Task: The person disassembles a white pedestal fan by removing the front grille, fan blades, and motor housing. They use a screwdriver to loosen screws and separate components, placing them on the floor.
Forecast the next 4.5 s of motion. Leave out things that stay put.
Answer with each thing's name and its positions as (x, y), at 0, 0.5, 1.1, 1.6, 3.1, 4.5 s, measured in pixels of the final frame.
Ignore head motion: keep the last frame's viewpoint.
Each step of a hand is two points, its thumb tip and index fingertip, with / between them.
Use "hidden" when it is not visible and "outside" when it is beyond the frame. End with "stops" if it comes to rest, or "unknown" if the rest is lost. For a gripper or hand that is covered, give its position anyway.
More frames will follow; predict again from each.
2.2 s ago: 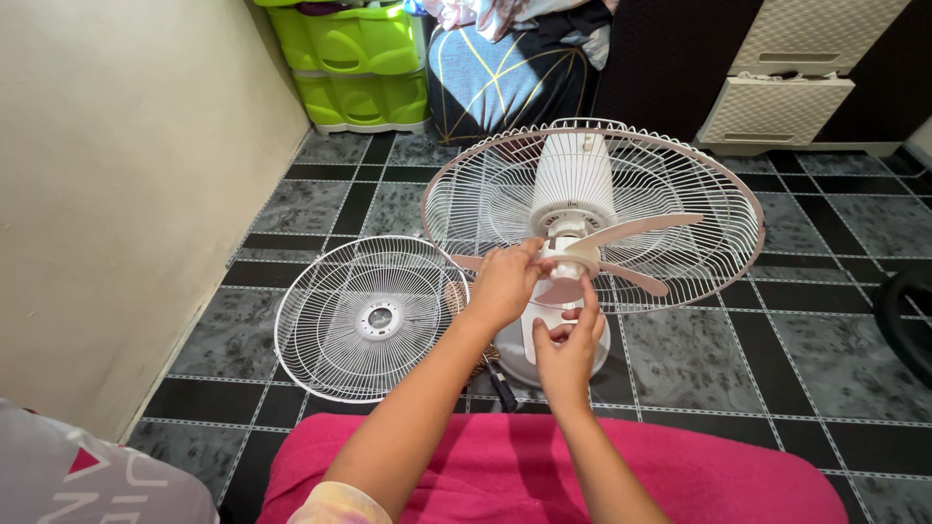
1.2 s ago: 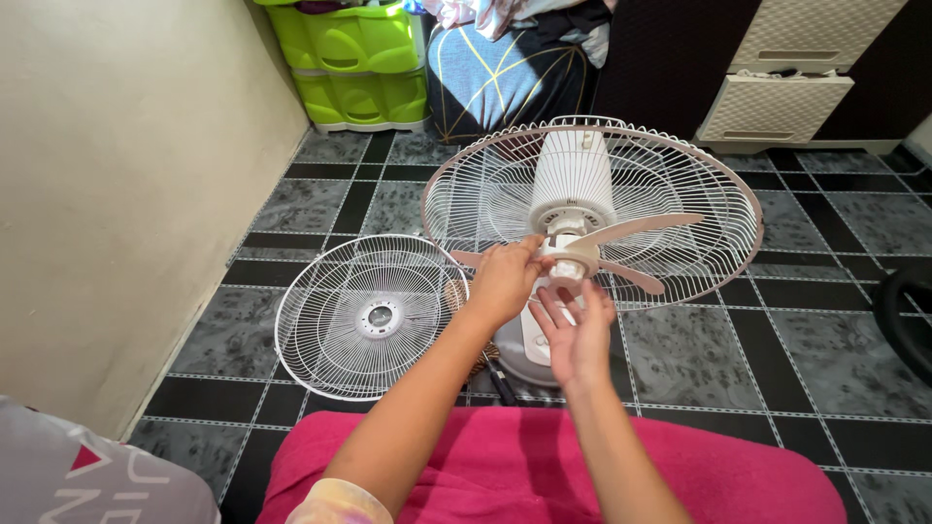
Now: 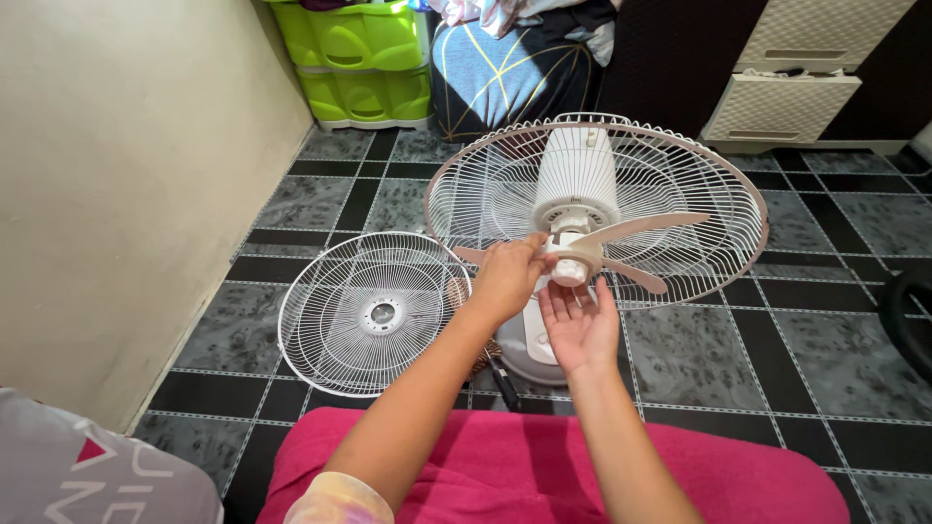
white blade cap knob: (571, 272) (568, 274) (570, 274) (566, 274) (553, 269) (543, 276)
white four-blade fan propeller: (574, 253) (571, 254) (573, 252) (571, 250) (558, 249) (551, 250)
left hand: (551, 257)/(543, 235) (550, 255)/(543, 238) (548, 258)/(545, 239) (550, 254)/(545, 231) (559, 266)/(541, 267) (566, 293)/(546, 275)
right hand: (602, 280)/(569, 278) (591, 269)/(550, 277) (587, 270)/(549, 275) (586, 269)/(556, 271) (589, 269)/(594, 251) (577, 242)/(560, 249)

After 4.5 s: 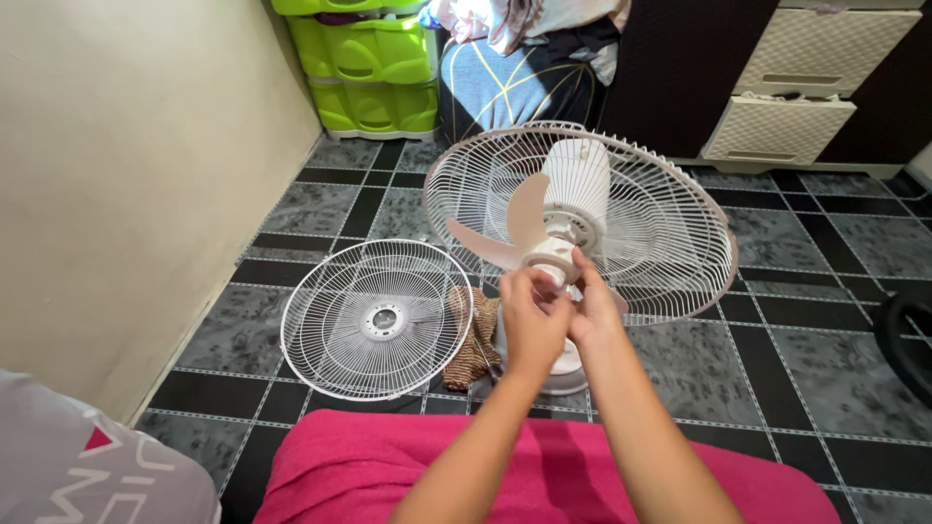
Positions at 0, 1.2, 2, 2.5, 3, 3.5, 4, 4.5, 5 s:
white blade cap knob: (545, 281) (522, 300) (426, 325) (394, 331) (407, 333) (407, 344) stops
left hand: (566, 298)/(547, 281) (530, 300)/(518, 282) (436, 335)/(416, 311) (386, 341)/(384, 317) (409, 341)/(409, 327) (443, 319)/(445, 306) (546, 282)/(509, 248) (543, 276)/(541, 244) (548, 277)/(545, 251)
right hand: (578, 251)/(561, 258) (570, 274)/(563, 273) (450, 317)/(440, 317) (420, 327)/(413, 334) (427, 325)/(422, 330) (468, 325)/(467, 314) (554, 278)/(574, 232) (565, 298)/(572, 249) (569, 287)/(578, 255)

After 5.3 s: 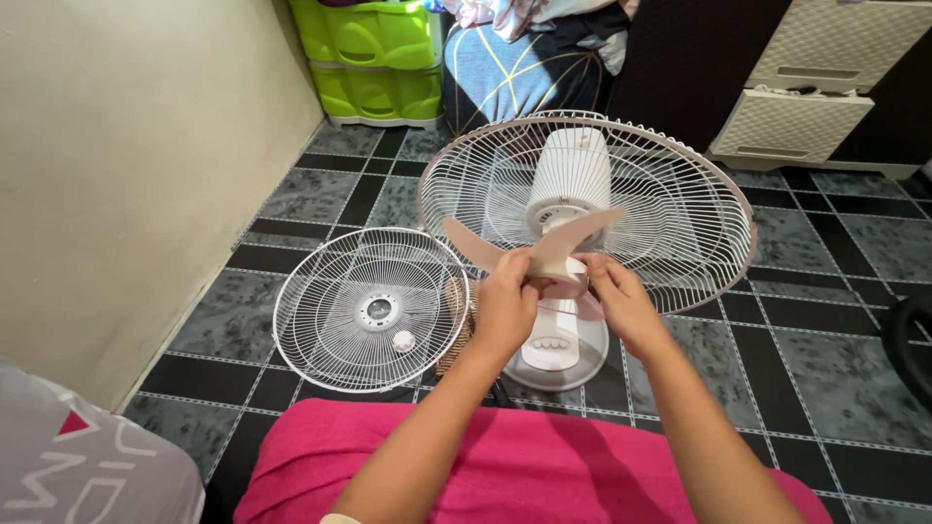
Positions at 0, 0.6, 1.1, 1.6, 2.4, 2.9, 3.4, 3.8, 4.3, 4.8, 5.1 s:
white four-blade fan propeller: (558, 272) (500, 316) (405, 324) (367, 299) (362, 302) (368, 312) stops
white rear grille lock nut: (561, 226) (561, 226) (561, 226) (561, 226) (561, 226) (561, 226) (561, 229) (570, 227) (575, 228) (582, 229) (583, 226)
left hand: (533, 280)/(538, 252) (486, 306)/(477, 292) (390, 322)/(380, 313) (357, 300)/(350, 305) (377, 302)/(363, 301) (506, 273)/(508, 274) (568, 235)/(560, 244) (578, 239)/(559, 243) (582, 229)/(556, 232) (588, 232)/(563, 223) (590, 223)/(567, 222)
right hand: (591, 259)/(570, 262) (540, 325)/(533, 317) (444, 331)/(444, 329) (431, 321)/(438, 300) (426, 313)/(429, 298) (515, 302)/(516, 290) (586, 230)/(576, 243) (581, 217)/(589, 244) (595, 222)/(588, 240) (602, 234)/(576, 236) (603, 233)/(575, 232)

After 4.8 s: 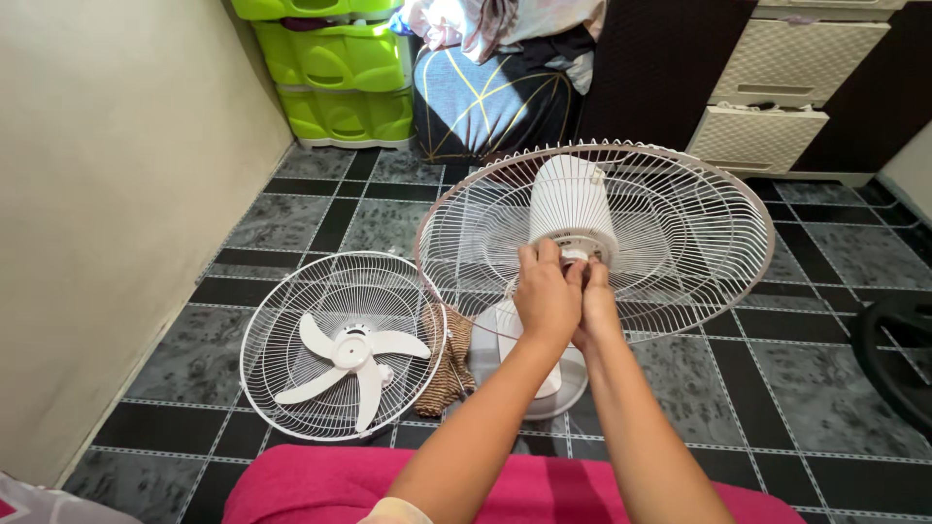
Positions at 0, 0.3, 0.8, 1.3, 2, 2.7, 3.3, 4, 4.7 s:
left hand: (582, 262)/(556, 254) (583, 254)/(559, 252) (572, 245)/(548, 262) (570, 245)/(546, 259) (563, 246)/(585, 278) (580, 258)/(572, 246) (561, 252)/(567, 278) (562, 255)/(581, 276) (557, 255)/(582, 285)
right hand: (595, 261)/(568, 263) (596, 259)/(567, 259) (578, 257)/(589, 265) (673, 155)/(677, 151) (654, 150)/(652, 151) (588, 245)/(586, 265) (569, 255)/(595, 257) (571, 272)/(580, 295) (585, 265)/(575, 289)

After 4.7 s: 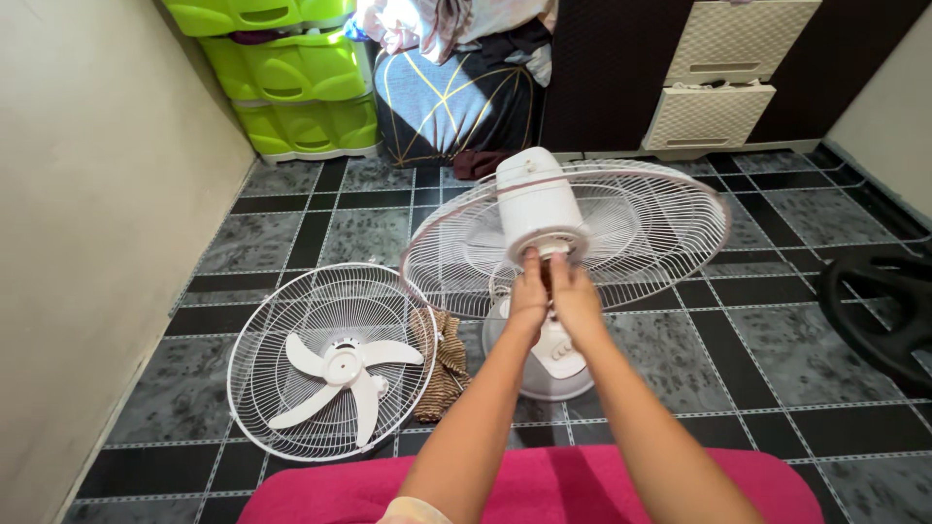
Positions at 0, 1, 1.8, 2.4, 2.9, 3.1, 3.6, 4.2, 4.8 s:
white fan body with rear grille: (545, 233) (549, 233) (570, 226) (578, 222) (584, 224) (595, 224) (613, 226) (582, 224) (596, 225)
white rear grille lock nut: (550, 249) (540, 250) (560, 242) (566, 237) (577, 241) (585, 239) (575, 242) (564, 245) hidden
left hand: (531, 251)/(559, 278) (529, 162)/(527, 152) (613, 154)/(595, 143) (640, 146)/(631, 138) (653, 140)/(643, 129) (663, 130)/(655, 126) (659, 124)/(659, 126) (649, 146)/(637, 137) (643, 129)/(644, 132)
right hand: (559, 259)/(553, 282) (562, 242)/(532, 264) (546, 243)/(545, 254) (543, 255)/(564, 260) (549, 256)/(568, 257) (551, 257)/(573, 275) (553, 236)/(562, 231) (570, 233)/(550, 253) (546, 264)/(570, 250)

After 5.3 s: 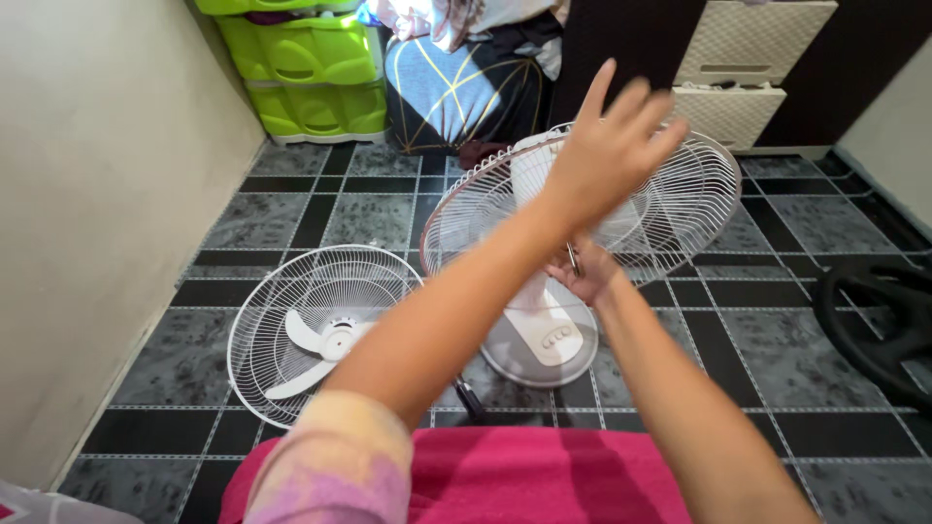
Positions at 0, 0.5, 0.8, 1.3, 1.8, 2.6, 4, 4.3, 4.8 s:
white fan body with rear grille: (561, 226) (567, 234) (558, 226) (564, 219) (567, 216) (540, 214) stops
left hand: (652, 146)/(677, 122) (611, 158)/(667, 108) (616, 155)/(671, 118) (612, 155)/(662, 121) (631, 136)/(670, 119) (531, 226)/(547, 253) (550, 221)/(526, 245) (539, 226)/(542, 267) (522, 244)/(557, 237)
right hand: (562, 216)/(547, 228) (550, 244)/(571, 233) (568, 221)/(560, 223) (568, 216)/(557, 229) (546, 228)/(573, 221) (673, 206)/(734, 204) (691, 206)/(687, 223) (691, 205)/(687, 219) (687, 201)/(687, 201)

